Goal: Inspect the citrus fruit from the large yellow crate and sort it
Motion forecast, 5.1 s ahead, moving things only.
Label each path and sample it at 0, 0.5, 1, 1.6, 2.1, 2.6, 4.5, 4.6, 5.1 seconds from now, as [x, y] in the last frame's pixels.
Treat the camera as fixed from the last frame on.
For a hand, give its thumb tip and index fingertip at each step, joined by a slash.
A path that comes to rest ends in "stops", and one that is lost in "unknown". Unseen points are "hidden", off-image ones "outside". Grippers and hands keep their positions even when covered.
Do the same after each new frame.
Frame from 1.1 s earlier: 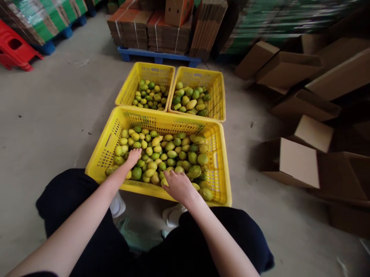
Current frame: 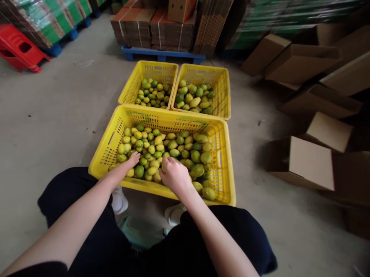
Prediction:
large pale yellow lemon: hidden hidden [147, 133] [145, 140] [150, 148] [137, 135] [149, 147] [151, 147] [168, 150]
small yellow-green lemon: [164, 166] [167, 162] [168, 157] [167, 145] [174, 144] [158, 144] hidden hidden [153, 151]
right hand: [162, 168]/[163, 166] [165, 165]/[166, 163] [165, 162]/[165, 147] [157, 155]/[170, 134] [171, 150]/[180, 131] [151, 156]/[170, 138] [146, 143]/[149, 138] [148, 143]/[149, 138] [180, 139]/[156, 143]

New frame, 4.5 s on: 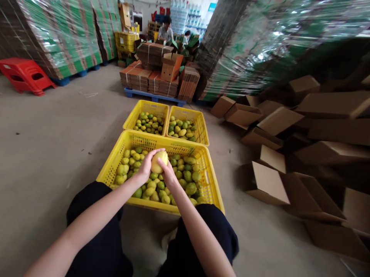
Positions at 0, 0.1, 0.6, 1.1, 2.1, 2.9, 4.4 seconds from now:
large pale yellow lemon: [160, 161] [163, 161] [179, 161] [177, 159] [175, 157] [173, 162] [173, 154]
small yellow-green lemon: hidden hidden [164, 163] [158, 151] [153, 158] [151, 161] [158, 148]
left hand: [156, 150]/[163, 149] [157, 149]/[166, 148] [164, 177]/[168, 156] [164, 162]/[162, 142] [149, 150]/[155, 149] [155, 151]/[155, 151] [158, 157]/[155, 141]
right hand: [159, 157]/[158, 155] [162, 157]/[159, 155] [187, 153]/[169, 156] [175, 154]/[177, 152] [180, 152]/[179, 152] [180, 153]/[174, 152] [171, 161]/[178, 149]

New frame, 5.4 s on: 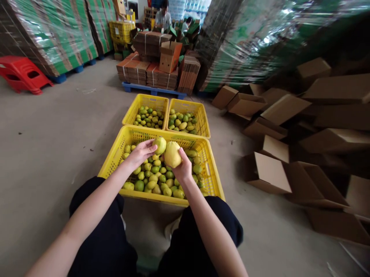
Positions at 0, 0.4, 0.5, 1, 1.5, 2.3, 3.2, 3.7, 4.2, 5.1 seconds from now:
small yellow-green lemon: [160, 145] [159, 147] [157, 147] [160, 145] [160, 143] [157, 146] [159, 148] [158, 152] [158, 154] [156, 155]
left hand: [158, 146]/[161, 142] [158, 140]/[161, 146] [157, 139]/[161, 147] [163, 155]/[157, 139] [157, 142]/[156, 139] [165, 153]/[163, 140] [166, 155]/[164, 142] [160, 144]/[159, 149] [161, 148]/[166, 145] [163, 149]/[161, 149]
right hand: [179, 147]/[173, 146] [181, 145]/[172, 147] [180, 144]/[169, 148] [169, 156]/[180, 146] [179, 150]/[179, 146] [166, 160]/[176, 145] [166, 158]/[175, 144] [173, 149]/[172, 151] [176, 146]/[170, 150] [175, 152]/[170, 153]

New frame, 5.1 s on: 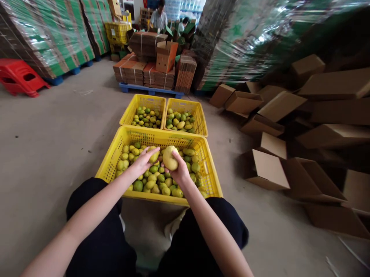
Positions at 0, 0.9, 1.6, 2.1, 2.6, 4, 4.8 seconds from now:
large pale yellow lemon: [171, 158] [175, 160] [170, 160] [192, 157] [192, 158] hidden hidden
small yellow-green lemon: [153, 155] [150, 154] [149, 155] [154, 226] [150, 109] hidden hidden
left hand: [159, 148]/[157, 149] [152, 141]/[156, 147] [149, 146]/[156, 147] [158, 234]/[164, 221] [140, 137]/[139, 137] [127, 166]/[128, 163] [121, 196]/[122, 186]
right hand: [171, 151]/[167, 152] [182, 146]/[170, 149] [181, 146]/[166, 150] [197, 150]/[192, 149] [196, 151]/[192, 151] [182, 206]/[178, 198] outside/[169, 270]

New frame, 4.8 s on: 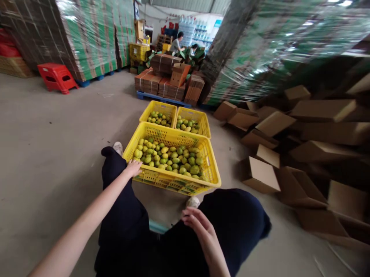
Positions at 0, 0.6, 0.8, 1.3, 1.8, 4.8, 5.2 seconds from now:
large oblong yellow lemon: hidden hidden hidden hidden hidden [165, 151] [179, 147]
left hand: [144, 169]/[143, 164] [152, 168]/[147, 167] [160, 161]/[159, 161] [160, 161]/[159, 160] [158, 159]/[156, 160] [167, 148]/[164, 156] [176, 138]/[187, 152]
right hand: [189, 213]/[185, 208] [182, 180]/[180, 181] [183, 169]/[180, 171] [183, 169]/[181, 171] [186, 169]/[184, 172] [217, 175]/[207, 175] [212, 175]/[209, 165]

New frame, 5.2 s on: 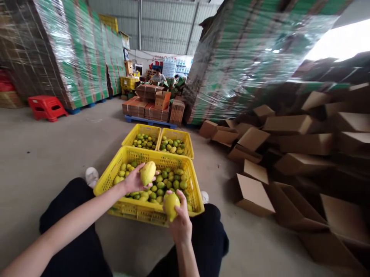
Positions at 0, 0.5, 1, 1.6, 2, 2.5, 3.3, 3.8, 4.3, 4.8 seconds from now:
large oblong yellow lemon: [148, 173] [146, 177] [145, 171] [149, 164] [151, 163] [151, 165] [161, 171] [164, 166] [160, 162] [160, 166]
pointed greenish-yellow lemon: [171, 205] [163, 185] [161, 172] [160, 163] [162, 162] [162, 163] [152, 174] [145, 164] [149, 161] [150, 164]
left hand: [144, 163]/[157, 177] [146, 192]/[152, 174] [147, 178]/[148, 165] [152, 171]/[151, 159] [152, 165]/[153, 158] [148, 158]/[152, 162] [151, 179]/[153, 170] [150, 169]/[149, 158] [151, 167]/[148, 157] [147, 165]/[149, 162]
right hand: [176, 205]/[177, 192] [159, 192]/[174, 176] [158, 178]/[163, 164] [157, 169]/[163, 159] [160, 165]/[164, 157] [163, 160]/[160, 157] [160, 167]/[150, 167] [157, 168]/[162, 163] [155, 168]/[164, 161] [163, 161]/[162, 165]

